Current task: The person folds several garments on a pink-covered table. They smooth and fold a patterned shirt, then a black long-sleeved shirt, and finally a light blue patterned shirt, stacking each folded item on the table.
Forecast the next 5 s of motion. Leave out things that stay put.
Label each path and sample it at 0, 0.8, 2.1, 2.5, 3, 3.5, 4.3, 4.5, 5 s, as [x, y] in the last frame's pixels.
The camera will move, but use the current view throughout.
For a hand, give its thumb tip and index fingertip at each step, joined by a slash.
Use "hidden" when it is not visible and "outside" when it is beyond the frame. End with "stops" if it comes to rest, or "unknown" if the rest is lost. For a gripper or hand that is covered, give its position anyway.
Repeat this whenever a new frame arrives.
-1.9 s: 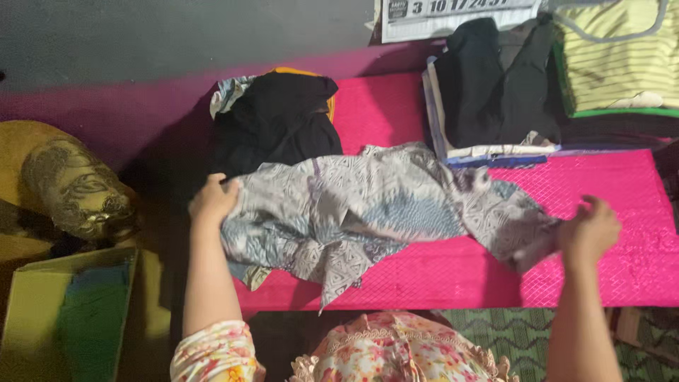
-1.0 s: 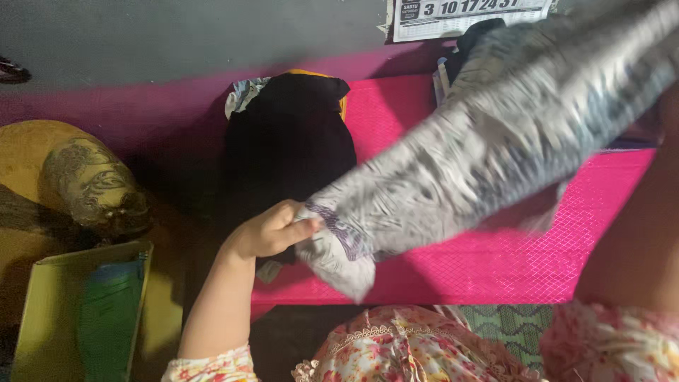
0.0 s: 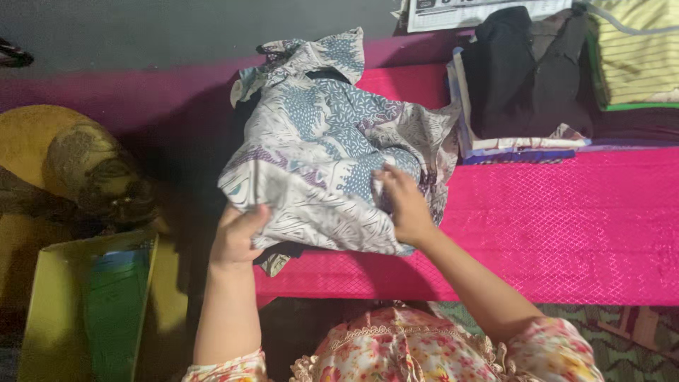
blue and white patterned batik shirt: [339, 159] [391, 104] [363, 172] [363, 168] [355, 145] [355, 189] [349, 197] [355, 199] [373, 190]
left hand: [263, 211]/[276, 178] [141, 97]/[116, 57] [254, 198]/[259, 192] [249, 184]/[252, 184] [160, 187]/[169, 171] [237, 236]/[229, 237] [264, 186]/[225, 165] [277, 153]/[255, 131] [298, 151]/[282, 123]
right hand: [385, 205]/[391, 173] [669, 112]/[672, 97] [517, 238]/[510, 226] [534, 209]/[532, 207] [653, 166]/[641, 174] [538, 216]/[535, 211] [442, 186]/[451, 181] [430, 168]/[455, 161] [561, 146]/[555, 151]

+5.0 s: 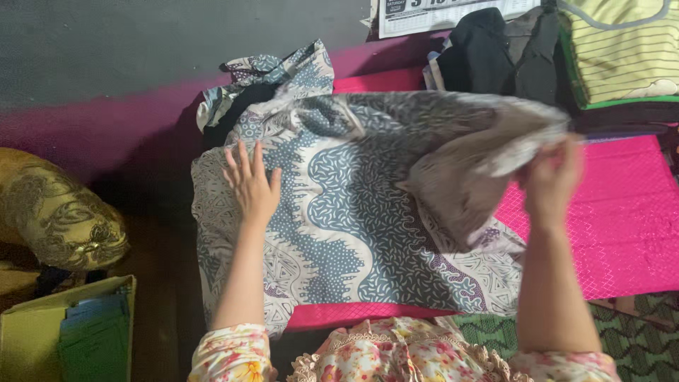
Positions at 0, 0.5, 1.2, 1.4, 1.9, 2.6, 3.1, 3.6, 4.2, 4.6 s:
blue and white patterned batik shirt: [361, 202] [383, 197] [373, 194] [369, 188] [377, 181] [378, 162] [394, 185] [386, 205] [383, 199] [386, 198]
left hand: [280, 170]/[260, 143] [299, 161]/[292, 131] [242, 273]/[230, 269] [224, 289]/[230, 287] [202, 237]/[202, 226] [238, 216]/[224, 224] [204, 237]/[194, 244] [241, 255]/[225, 234] [263, 287]/[257, 278] [225, 259]/[220, 259]
right hand: [540, 140]/[535, 145] [588, 73]/[616, 42] [520, 246]/[551, 246] [536, 245]/[548, 245] [596, 195]/[583, 186] [520, 188]/[545, 172] [597, 212]/[606, 207] [545, 227]/[547, 215] [381, 243]/[376, 235] [382, 252]/[372, 234]

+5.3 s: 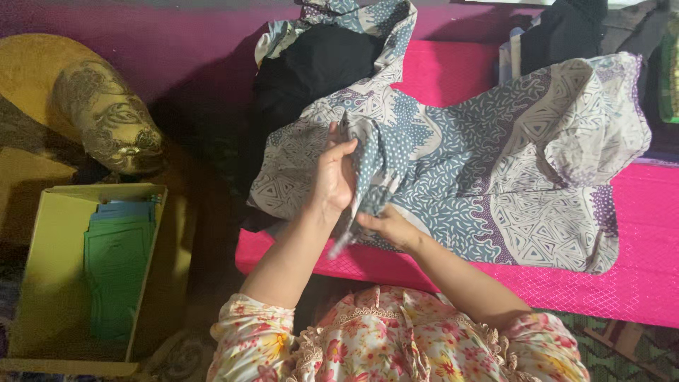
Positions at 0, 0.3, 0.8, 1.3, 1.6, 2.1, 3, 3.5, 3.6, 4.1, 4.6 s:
blue and white patterned batik shirt: [440, 175] [434, 172] [436, 173] [436, 172] [430, 171] [423, 167] [433, 169] [437, 175] [426, 174] [436, 175] [438, 175]
left hand: [351, 142]/[343, 119] [329, 160]/[314, 117] [310, 168]/[309, 155] [290, 190]/[294, 189] [283, 193]/[292, 186] [289, 180]/[278, 173] [494, 266]/[512, 233] [493, 266]/[509, 232] [493, 266]/[509, 232] [490, 262]/[508, 231] [489, 260]/[498, 230]
right hand: [357, 218]/[351, 207] [427, 209]/[431, 202] [563, 202]/[563, 192] [541, 212]/[559, 188] [565, 206]/[589, 196] [573, 214]/[593, 211] [555, 257]/[571, 237] [614, 245]/[619, 248] [585, 254]/[598, 256] [618, 272]/[632, 257] [534, 196]/[563, 181]

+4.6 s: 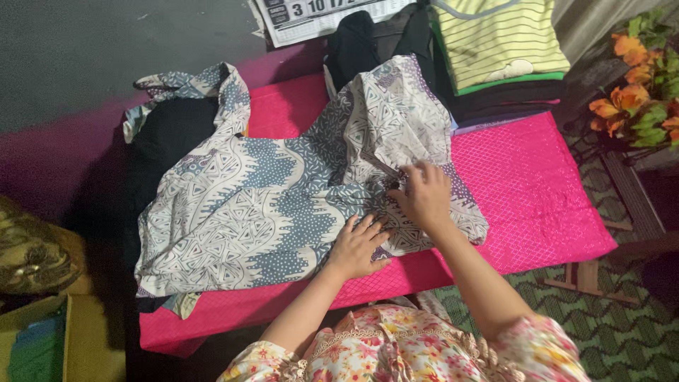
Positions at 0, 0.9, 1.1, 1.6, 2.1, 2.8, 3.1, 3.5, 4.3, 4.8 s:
blue and white patterned batik shirt: [313, 202] [311, 204] [310, 211] [304, 200] [304, 199] [312, 194] [324, 195] [313, 194] [314, 214] [317, 216]
left hand: [388, 261]/[388, 230] [271, 183]/[271, 168] [227, 164]/[218, 140] [109, 148]/[113, 137] [133, 150]/[106, 137] [159, 148]/[153, 135] [147, 152]/[148, 140] [104, 130]/[114, 124] [166, 252]/[173, 244] [199, 245]/[184, 246]
right hand: [397, 192]/[411, 172] [396, 98]/[395, 77] [362, 114]/[353, 80] [443, 103]/[450, 83] [464, 88]/[480, 86] [433, 96]/[426, 116] [466, 65]/[502, 21] [415, 101]/[415, 71] [459, 193]/[450, 182] [471, 136]/[478, 128]

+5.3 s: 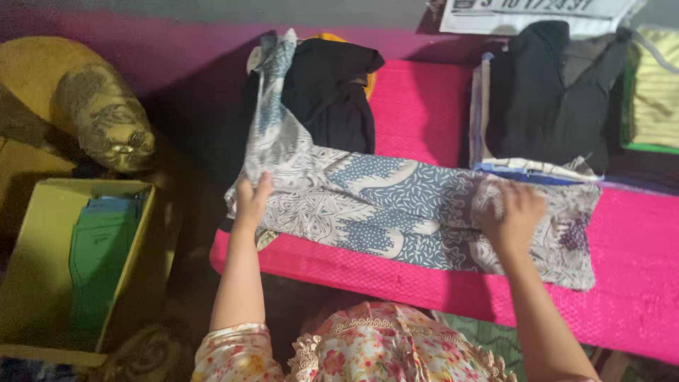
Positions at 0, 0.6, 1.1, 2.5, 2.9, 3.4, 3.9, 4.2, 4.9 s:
blue and white patterned batik shirt: [408, 212] [392, 205] [380, 206] [413, 225] [414, 223] [409, 219] [414, 215] [405, 215] [412, 209]
left hand: [269, 176]/[265, 179] [306, 211]/[296, 212] [294, 193]/[292, 185] [273, 153]/[268, 151] [263, 151]/[260, 151] [300, 181]/[300, 166] [332, 196]/[329, 170] [369, 174]/[369, 155] [388, 165]/[389, 148]
right hand: [488, 202]/[496, 183] [308, 177]/[297, 174] [474, 113]/[470, 104] [528, 226]/[542, 214] [534, 233]/[534, 226] [496, 222]/[512, 208] [530, 236]/[553, 221] [557, 211]/[570, 197] [623, 208]/[633, 197]

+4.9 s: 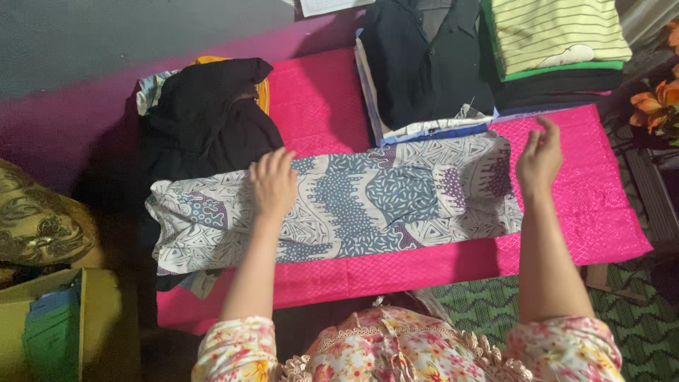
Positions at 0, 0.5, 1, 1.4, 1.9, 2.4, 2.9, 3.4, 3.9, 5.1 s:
blue and white patterned batik shirt: [339, 206] [338, 205] [335, 207] [336, 210] [335, 208] [331, 208] [286, 219] [283, 221] [308, 219] [302, 222]
left hand: [300, 172]/[295, 155] [377, 227]/[377, 193] [367, 209]/[376, 193] [374, 233]/[382, 209] [351, 188]/[337, 163] [339, 194]/[338, 174] [315, 187]/[333, 185] [332, 215]/[318, 184] [292, 245]/[294, 230] [275, 237]/[260, 210]
right hand: [533, 135]/[539, 122] [483, 181]/[515, 172] [464, 200]/[454, 183] [492, 210]/[480, 196] [482, 182]/[487, 177] [466, 193]/[473, 180] [330, 252]/[321, 226] [343, 236]/[349, 207] [351, 213]/[346, 184] [299, 220]/[309, 190]

